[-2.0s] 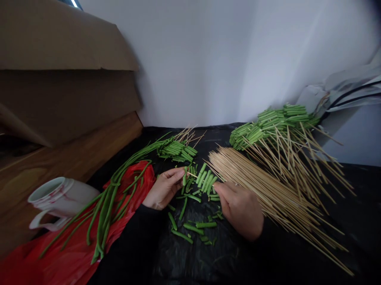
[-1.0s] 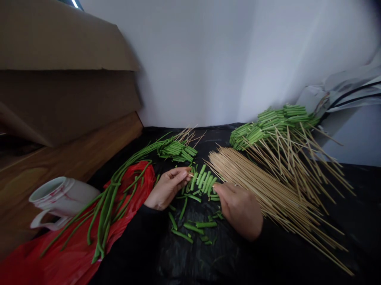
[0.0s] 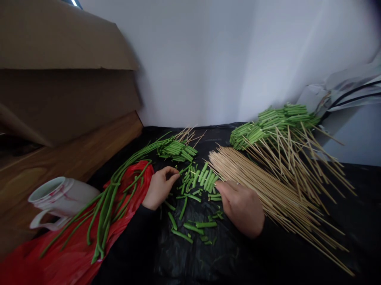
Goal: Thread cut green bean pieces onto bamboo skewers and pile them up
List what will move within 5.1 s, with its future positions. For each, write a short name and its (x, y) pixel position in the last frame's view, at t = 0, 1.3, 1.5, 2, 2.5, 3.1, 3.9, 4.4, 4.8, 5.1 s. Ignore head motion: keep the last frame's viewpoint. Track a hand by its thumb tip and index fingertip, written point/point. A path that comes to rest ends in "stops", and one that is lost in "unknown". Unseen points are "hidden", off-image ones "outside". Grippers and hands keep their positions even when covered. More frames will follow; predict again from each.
bamboo skewer with green bean pieces: (208, 180) (206, 183) (206, 183) (206, 183) (205, 187) (207, 177) stops
cut green bean piece: (182, 172) (187, 174) (187, 175) (188, 174) (194, 185) (197, 173) stops
cut green bean piece: hidden hidden hidden hidden hidden (171, 180) (182, 168) (186, 172) stops
left hand: (182, 175)/(180, 175) (189, 175)/(187, 172) (189, 178)/(188, 173) (190, 177)/(188, 174) (190, 182)/(188, 181) (177, 168)/(178, 167) (184, 172)/(183, 169) (187, 173)/(187, 170) stops
right hand: (224, 189)/(215, 187) (222, 191)/(217, 194) (223, 192)/(218, 196) (222, 192)/(216, 194) (222, 194)/(215, 197) (224, 188)/(216, 187) stops

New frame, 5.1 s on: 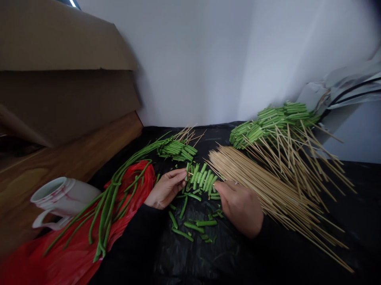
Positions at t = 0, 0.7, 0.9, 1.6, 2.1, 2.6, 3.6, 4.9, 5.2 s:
bamboo skewer with green bean pieces: (207, 180) (206, 183) (205, 182) (205, 187) (204, 183) (186, 151) (182, 146) (178, 147) (178, 147)
cut green bean piece: (188, 172) (189, 175) (188, 174) (190, 182) (189, 180) hidden hidden hidden hidden
left hand: (188, 174)/(188, 171) (191, 179)/(189, 176) (190, 178)/(189, 174) (191, 183)/(190, 181) (191, 183)/(190, 182) (170, 163)/(169, 162) (171, 145)/(168, 140) (156, 192)/(165, 186) (146, 198)/(150, 193)
right hand: (223, 189)/(215, 188) (223, 190)/(218, 196) (222, 190)/(216, 195) (222, 193)/(216, 199) (222, 188)/(216, 188) (223, 182)/(215, 171) (244, 164)/(238, 166) (242, 176)/(245, 180) (242, 176)/(245, 181)

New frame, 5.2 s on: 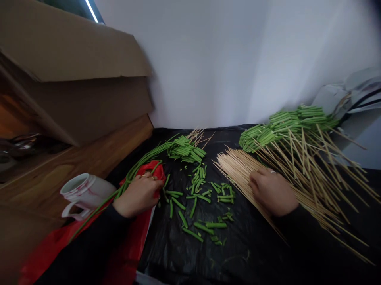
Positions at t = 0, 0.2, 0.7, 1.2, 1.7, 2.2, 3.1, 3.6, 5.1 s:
cut green bean piece: hidden hidden hidden hidden hidden hidden hidden (212, 208) (203, 174)
heap of cut green beans: (200, 202) (200, 202) (200, 202) (203, 203) (208, 190) (203, 182) (204, 189) stops
left hand: (158, 195)/(161, 191) (153, 194)/(156, 196) (163, 192)/(176, 176) (198, 194)/(201, 178) (208, 208)/(218, 196) (232, 219)/(235, 196) (198, 198)/(193, 200) (209, 218)/(206, 210) (202, 177)/(205, 173)
right hand: (252, 180)/(255, 185) (252, 180)/(255, 184) (249, 182)/(252, 186) (249, 181)/(252, 185) (249, 181)/(251, 185) (249, 181)/(251, 184) (249, 181)/(251, 185) (249, 181)/(251, 185) (243, 181)/(245, 185)

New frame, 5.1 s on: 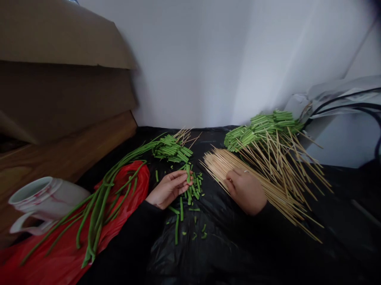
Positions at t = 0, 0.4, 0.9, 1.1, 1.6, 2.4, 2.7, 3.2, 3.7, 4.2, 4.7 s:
bamboo skewer: hidden (220, 186) (213, 173) (210, 177) (208, 181) (209, 181) (207, 181) (206, 183) (206, 186) stops
cut green bean piece: (189, 174) (188, 175) (187, 174) (187, 174) (185, 174) (186, 177) (185, 176) (188, 179) (191, 181) stops
left hand: (188, 177)/(191, 173) (188, 176)/(191, 173) (186, 177)/(189, 171) (186, 179)/(187, 171) (185, 175)/(185, 171) (187, 178)/(188, 173) (186, 175)/(188, 172) (189, 178)/(192, 176) (194, 181)/(196, 181) (194, 182)/(193, 183) (194, 185)/(194, 185)
right hand: (227, 180)/(229, 183) (227, 187)/(227, 191) (223, 179)/(217, 178) (221, 183)/(214, 178) (219, 188)/(211, 181) (222, 186)/(213, 181) (222, 187)/(211, 180) (219, 189)/(210, 182) (216, 192)/(209, 188) (217, 193)/(209, 189) (218, 195)/(209, 190)

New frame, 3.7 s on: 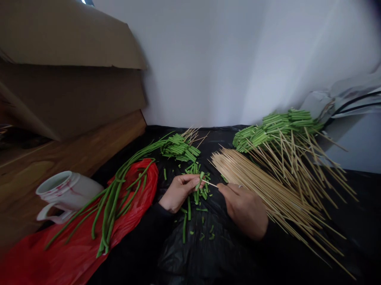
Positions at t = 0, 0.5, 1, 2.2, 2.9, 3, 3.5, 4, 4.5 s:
cut green bean piece: (200, 180) (200, 181) (201, 181) (204, 178) (213, 184) (213, 182) (218, 181) (218, 183) (217, 185)
cut green bean piece: (165, 174) (165, 174) (165, 174) (165, 174) (165, 174) (165, 174) (175, 171) (186, 168) (195, 171)
left hand: (203, 180)/(205, 180) (202, 181)/(202, 182) (203, 184)/(202, 184) (204, 180)/(203, 181) (213, 187)/(212, 187) (214, 187)/(213, 187) (167, 171)/(167, 166) (187, 172)/(186, 165) (194, 177)/(194, 170)

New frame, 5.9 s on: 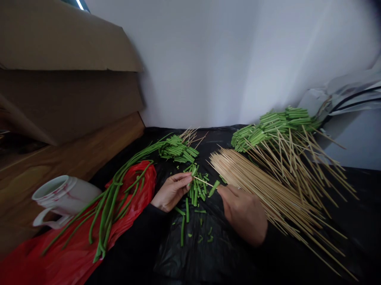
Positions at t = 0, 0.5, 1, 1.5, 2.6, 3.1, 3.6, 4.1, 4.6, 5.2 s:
cut green bean piece: (193, 174) (193, 175) (205, 186) (212, 182) (211, 184) (209, 185) stops
left hand: (193, 178)/(191, 175) (193, 178)/(192, 175) (205, 187)/(204, 184) (190, 173)/(190, 176) (190, 176)/(190, 175) (190, 176)/(192, 173) (190, 176)/(193, 173) (191, 177)/(193, 176) (192, 177)/(192, 175) (193, 178)/(193, 178)

